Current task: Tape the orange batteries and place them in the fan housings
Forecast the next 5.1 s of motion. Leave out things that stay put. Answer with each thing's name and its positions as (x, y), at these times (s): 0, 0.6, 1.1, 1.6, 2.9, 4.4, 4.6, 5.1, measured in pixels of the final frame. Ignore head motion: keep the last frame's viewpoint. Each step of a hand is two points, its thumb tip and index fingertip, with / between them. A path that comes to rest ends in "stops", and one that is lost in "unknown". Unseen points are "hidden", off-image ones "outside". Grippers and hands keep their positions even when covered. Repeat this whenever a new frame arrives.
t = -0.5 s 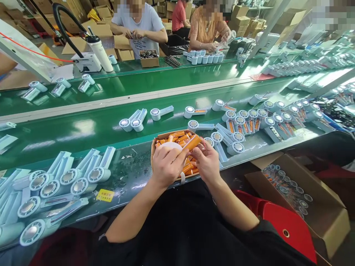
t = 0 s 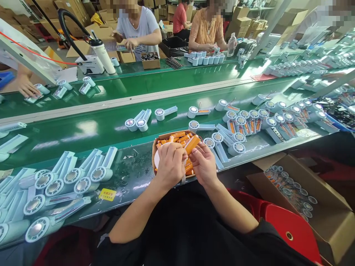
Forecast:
white tape roll: (165, 157) (169, 156) (169, 158) (169, 158) (169, 158) (156, 155) (138, 152) (151, 157)
orange battery: (191, 144) (196, 144) (237, 115) (186, 105) (183, 117) (187, 113) stops
light blue fan housing: (164, 112) (164, 112) (176, 107) (175, 117) (179, 116) (180, 112) stops
left hand: (182, 153)/(185, 156) (189, 161)/(194, 161) (176, 113)/(174, 112) (175, 121)/(173, 120) (185, 116)/(182, 113) (153, 169)/(157, 160) (141, 165)/(142, 155) (151, 171)/(152, 160)
right hand: (192, 149)/(196, 143) (195, 147)/(197, 137) (230, 123)/(231, 117) (184, 116)/(183, 108) (184, 123)/(182, 120) (179, 135)/(180, 137) (162, 210)/(174, 207) (173, 141)/(166, 140)

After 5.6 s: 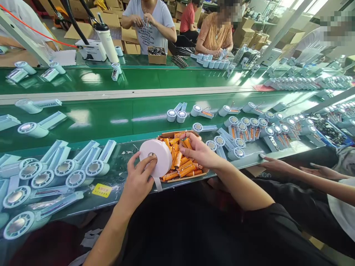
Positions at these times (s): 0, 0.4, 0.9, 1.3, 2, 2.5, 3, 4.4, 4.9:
white tape roll: (155, 157) (154, 159) (159, 159) (180, 141) (188, 145) (188, 145) (188, 145) (150, 146) (149, 155)
orange battery: (187, 143) (178, 149) (186, 141) (217, 132) (237, 141) (233, 133) (171, 116) (190, 121) (190, 121)
light blue fan housing: (174, 113) (174, 113) (174, 113) (174, 113) (174, 113) (163, 115) (163, 121) (184, 117) (184, 117)
left hand: (146, 172)/(160, 159) (145, 172)/(160, 161) (170, 171)/(162, 158) (180, 155)/(182, 142) (188, 121)/(183, 125) (156, 125)/(161, 122) (165, 118)/(163, 116) (150, 162)/(153, 149) (147, 171)/(151, 160)
right hand: (178, 149)/(176, 142) (176, 154)/(173, 152) (188, 140)/(191, 134) (217, 129)/(222, 127) (247, 135)/(252, 128) (243, 127)/(243, 117) (167, 119)/(163, 115) (176, 201)/(177, 205) (177, 152)/(172, 151)

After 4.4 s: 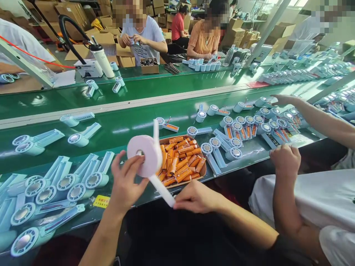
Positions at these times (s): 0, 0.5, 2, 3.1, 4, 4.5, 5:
white tape roll: (144, 155) (146, 164) (154, 172) (175, 164) stops
orange battery: hidden (173, 157) (178, 157) (266, 151) (224, 129) (164, 124) (167, 125)
light blue fan housing: (201, 115) (201, 115) (201, 115) (201, 115) (162, 125) stops
left hand: (146, 171)/(146, 158) (144, 179)/(146, 168) (142, 184)/(157, 177) (183, 155)/(183, 150) (152, 133)/(156, 132) (162, 128)/(160, 125) unknown
right hand: (172, 208)/(175, 212) (172, 158)/(167, 157) (180, 163)/(176, 156) (252, 160)/(264, 153) (207, 139)/(208, 132) (166, 127)/(163, 125) unknown

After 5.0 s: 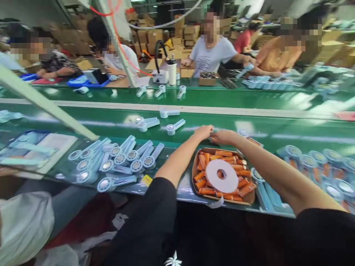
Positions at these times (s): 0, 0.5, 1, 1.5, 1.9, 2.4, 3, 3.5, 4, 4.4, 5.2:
white tape roll: (221, 175) (218, 169) (189, 158) (202, 171) (204, 171) (217, 182) (217, 177) (217, 177) (217, 177) (212, 174) (194, 164)
orange battery: (227, 135) (246, 139) stops
orange battery: hidden hidden hidden (257, 163) (240, 169) (328, 150) (248, 131) (207, 136) (211, 131) (234, 130) (234, 130)
light blue fan housing: (218, 136) (240, 135) stops
light blue fan housing: (174, 127) (174, 127) (174, 127) (174, 127) (174, 127) (174, 127) (196, 135) (201, 137) (205, 131) (228, 132) (228, 132)

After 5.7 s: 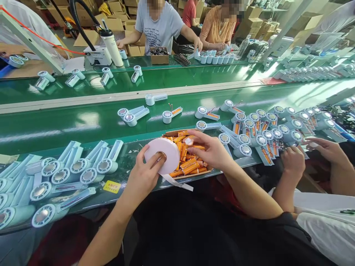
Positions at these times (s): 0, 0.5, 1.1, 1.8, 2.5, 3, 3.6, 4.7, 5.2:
white tape roll: (161, 155) (159, 157) (168, 158) (176, 153) (176, 153) (176, 153) (176, 153) (176, 152) (160, 144)
orange battery: (189, 142) (177, 149) (193, 139) (226, 108) (188, 85) (184, 87) (179, 92) (203, 90) (203, 90)
light blue fan housing: (155, 98) (155, 98) (155, 98) (166, 94) (178, 98) (180, 98) (178, 95) (198, 88) (198, 88)
left hand: (153, 169)/(167, 158) (150, 171)/(165, 160) (174, 170)/(174, 160) (171, 100)/(167, 100) (172, 109)/(173, 110) (178, 102)/(179, 103) (177, 97)/(178, 96) (173, 158)/(184, 146) (157, 159)/(163, 147)
right hand: (187, 150)/(181, 136) (186, 162)/(179, 159) (206, 132)/(202, 130) (227, 125)/(234, 116) (185, 97)/(185, 93) (185, 93)/(184, 91) (180, 102)/(179, 99) (196, 105)/(192, 101) (173, 202)/(183, 207)

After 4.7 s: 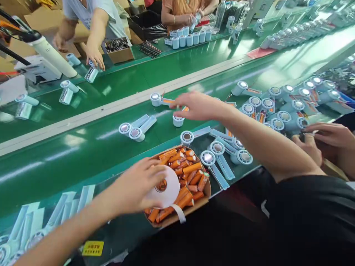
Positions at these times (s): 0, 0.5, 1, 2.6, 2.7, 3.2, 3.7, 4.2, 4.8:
white tape roll: (161, 185) (136, 187) (145, 195) (164, 190) (164, 190) (164, 190) (164, 190) (160, 190) (120, 203)
orange battery: hidden hidden (189, 174) (212, 132) (199, 122) (176, 115) (176, 124) (181, 133) (181, 133)
light blue fan housing: (141, 130) (141, 130) (141, 130) (159, 123) (163, 120) (169, 124) (172, 124) (171, 133) (171, 133)
left hand: (161, 194)/(172, 173) (139, 204)/(142, 188) (144, 208)/(147, 203) (168, 133)/(165, 131) (166, 127)/(167, 125) (168, 124)/(169, 124) (170, 115)/(172, 117) (151, 206)/(166, 194) (127, 213)/(125, 208)
right hand: (174, 115)/(169, 111) outside (187, 170)/(183, 154) (220, 118)/(217, 107) (197, 120)/(198, 104) (175, 119)/(174, 114) (174, 127)/(172, 124) (216, 188)/(216, 193) (166, 188)/(163, 177)

